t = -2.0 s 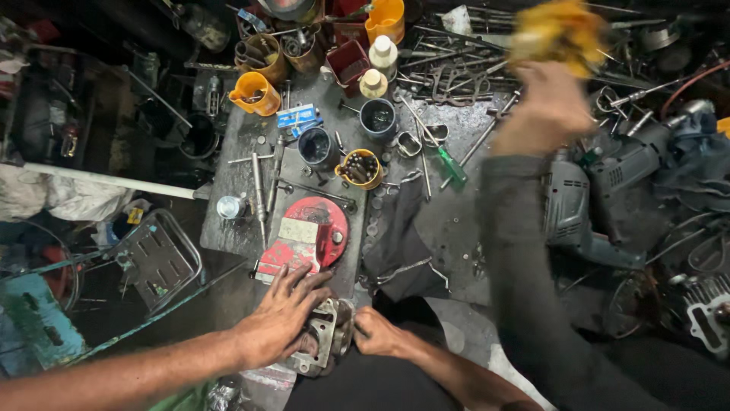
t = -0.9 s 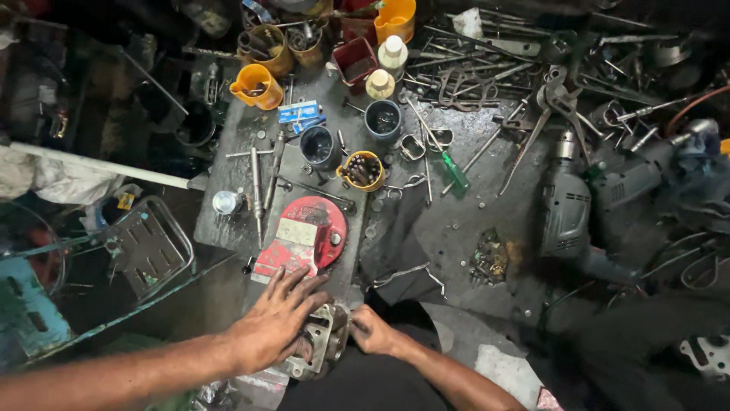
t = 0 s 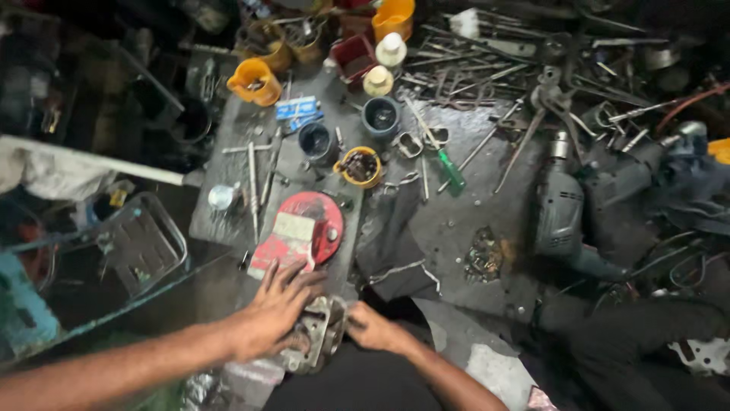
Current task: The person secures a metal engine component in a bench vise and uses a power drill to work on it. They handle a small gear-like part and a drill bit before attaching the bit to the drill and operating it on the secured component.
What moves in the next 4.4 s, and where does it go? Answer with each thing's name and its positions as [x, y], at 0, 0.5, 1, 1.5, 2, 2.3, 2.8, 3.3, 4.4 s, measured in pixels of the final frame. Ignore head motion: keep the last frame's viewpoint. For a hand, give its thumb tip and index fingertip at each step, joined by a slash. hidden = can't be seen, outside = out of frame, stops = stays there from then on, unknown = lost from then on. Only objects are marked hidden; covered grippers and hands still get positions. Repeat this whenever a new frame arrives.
left hand: [304, 349]/[324, 288] [306, 321]/[321, 285] [228, 319]/[233, 307] [219, 249]/[183, 225] [220, 240]/[184, 216] [219, 242]/[183, 217] [95, 364]/[156, 296] outside/[287, 375] outside/[225, 397]
right hand: [344, 321]/[338, 313] [351, 319]/[338, 315] [351, 332]/[337, 315] [350, 330]/[341, 308] [348, 334]/[345, 311] [353, 334]/[352, 310] [344, 335]/[333, 315] [330, 334]/[326, 306] [342, 312]/[342, 304]

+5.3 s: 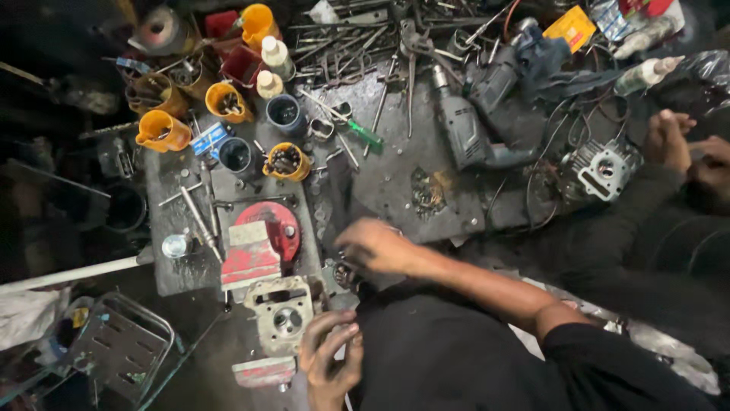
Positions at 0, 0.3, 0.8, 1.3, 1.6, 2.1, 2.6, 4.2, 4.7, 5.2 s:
grey power drill: [462, 128] [462, 128] [462, 113] [462, 107] [463, 104] [483, 95] [530, 110] hidden outside outside
black cloth with pale edge: [340, 211] [340, 211] [346, 182] [336, 164] [347, 144] [388, 124] stops
left hand: [357, 329]/[352, 324] [387, 249]/[371, 229] [343, 212]/[333, 208] [385, 181]/[359, 180] [400, 166]/[381, 161] [386, 156]/[364, 148] [400, 150]/[384, 138] [395, 164]/[383, 155] [391, 150]/[385, 142] [396, 148]/[393, 142]
right hand: [355, 254]/[344, 244] [465, 131]/[473, 113] [445, 140]/[483, 100] [446, 140]/[483, 97] [444, 135]/[480, 96] [479, 159]/[495, 86] [512, 168]/[527, 106] unknown

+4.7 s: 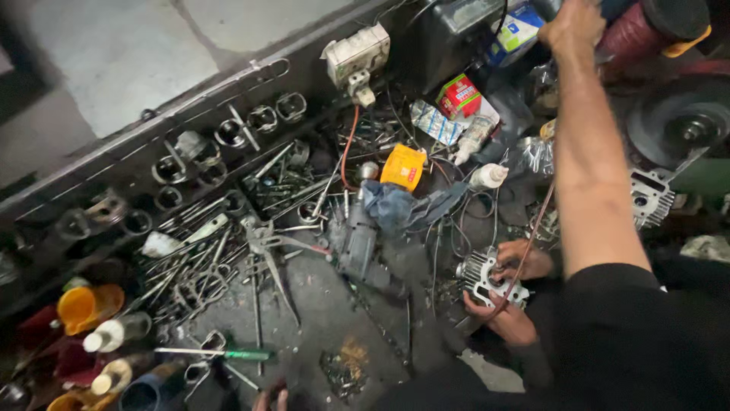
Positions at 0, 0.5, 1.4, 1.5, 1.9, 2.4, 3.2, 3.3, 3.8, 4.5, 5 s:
grey power drill: [552, 9] [555, 28] [562, 61] stops
dark power drill with red trigger: [513, 114] [513, 114] [511, 117] [503, 120] [518, 135] [589, 143] outside outside outside outside outside
left hand: [286, 373]/[281, 362] [289, 370]/[287, 361] [300, 401]/[294, 381] [299, 407]/[293, 386] outside/[296, 408] outside outside outside outside outside outside
right hand: [542, 31]/[570, 0] [537, 60]/[540, 38] [501, 174]/[483, 151] [498, 161]/[492, 133] [562, 99]/[557, 103] [609, 337]/[628, 315] outside outside outside [383, 113]/[383, 125] [429, 109]/[426, 105]

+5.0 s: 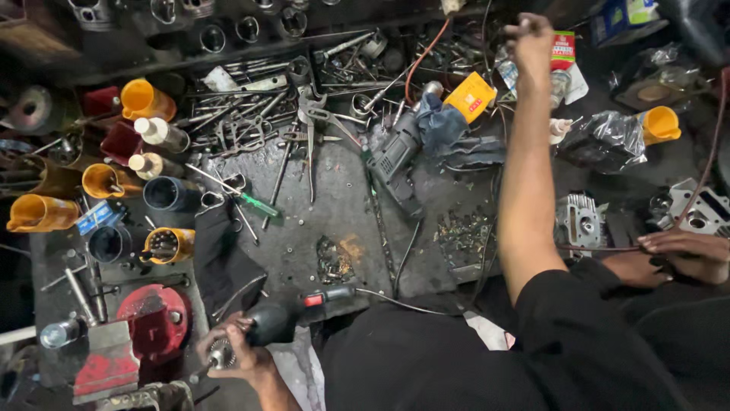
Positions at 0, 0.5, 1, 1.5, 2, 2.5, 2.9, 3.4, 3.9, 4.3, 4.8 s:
white electric plug: hidden [497, 68] [509, 39] [436, 61] [464, 7] [467, 5] [468, 8] [457, 26] stops
short metal drill bit: [196, 377] [198, 387] [203, 386] [203, 380] [197, 366] [205, 377] [201, 367] [192, 348] [193, 344] [195, 339] [216, 317]
left hand: [230, 327]/[221, 333] [230, 333]/[227, 337] [234, 333]/[227, 338] [236, 329]/[232, 333] [234, 319]/[223, 323] [236, 326]/[230, 329] [239, 320]/[230, 325] [233, 307]/[226, 311] [234, 304]/[222, 311] [233, 302]/[216, 309] [244, 287]/[233, 295]
right hand: [523, 16]/[520, 12] [481, 86]/[489, 85] [521, 23]/[516, 33] [448, 58]/[444, 56] [472, 8]/[470, 15] [476, 4]/[470, 10] [477, 10]/[471, 18] [309, 314]/[305, 290] [311, 310]/[299, 284] [340, 96]/[355, 96] [381, 85]/[386, 76]

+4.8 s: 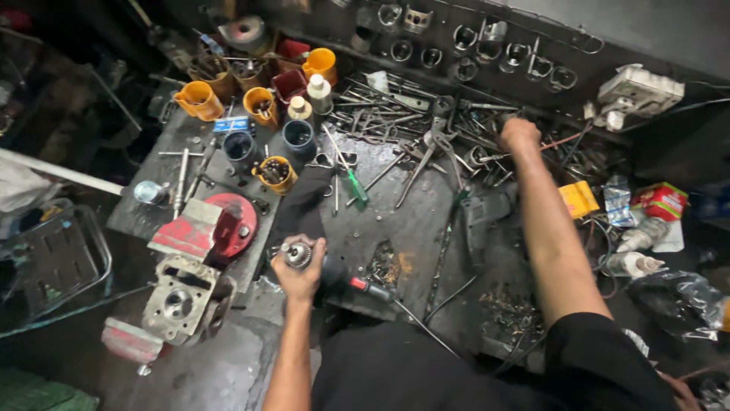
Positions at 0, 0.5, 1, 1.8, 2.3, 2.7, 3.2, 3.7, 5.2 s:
dark power drill with red trigger: [325, 268] [330, 268] [316, 271] [321, 279] [343, 277] [327, 262] [326, 256] [335, 238] [320, 257]
metal chuck key: hidden hidden hidden hidden hidden hidden [450, 230] [411, 215] [335, 237]
short metal drill bit: [290, 252] [290, 252] [274, 268] [311, 265] [337, 263] [322, 249] [320, 228] [327, 209] [316, 245]
left hand: [321, 241]/[310, 242] [324, 243]/[314, 244] [307, 252]/[296, 255] [313, 254]/[302, 250] [362, 273]/[349, 264] [345, 261]/[335, 259] [344, 237]/[332, 223] [332, 233]/[331, 207] [337, 256]/[321, 234]
right hand: [503, 136]/[511, 130] [502, 131]/[513, 124] [516, 96]/[535, 98] [509, 123]/[520, 114] unknown

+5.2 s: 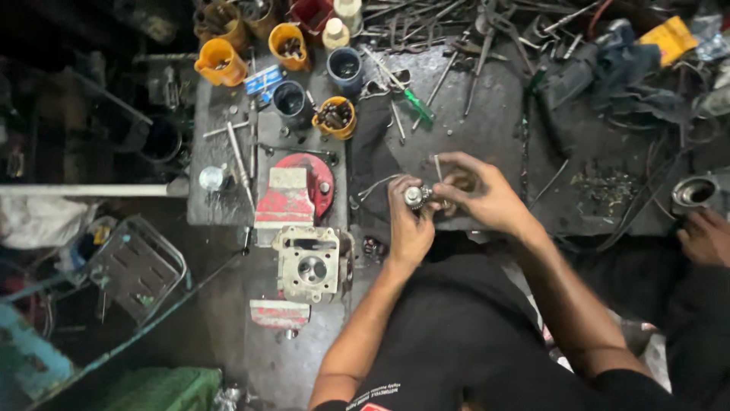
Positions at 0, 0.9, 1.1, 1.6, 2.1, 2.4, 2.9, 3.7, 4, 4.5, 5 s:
dark power drill with red trigger: [420, 205] [428, 189] [427, 184] [423, 176] [443, 168] [444, 171] [442, 180] [446, 180] [447, 180] [439, 184] [453, 183]
metal chuck key: [437, 180] [415, 165] [417, 141] [418, 151] [463, 115] [460, 117] [460, 135] [460, 154] [458, 157] [467, 168] [493, 130]
short metal drill bit: [412, 194] [408, 181] [406, 174] [398, 168] [424, 151] [425, 160] [425, 169] [429, 165] [431, 167] [425, 167] [461, 121]
left hand: [435, 200]/[417, 182] [431, 183]/[401, 172] [428, 182]/[404, 167] [405, 182]/[392, 156] [440, 163]/[415, 150] [438, 169]/[422, 151] [451, 167]/[413, 165] [441, 177]/[424, 157] [448, 177]/[427, 155] [436, 185]/[412, 162] [429, 185]/[418, 162]
right hand: [436, 193]/[430, 164] [381, 130]/[404, 156] [395, 127]/[416, 152] [435, 172]/[431, 159] [476, 95]/[456, 101] [450, 116]/[444, 127] [458, 146]/[439, 137] [453, 155]/[444, 151] [456, 176]/[454, 167] [466, 170]/[460, 169] [469, 130]/[460, 122]

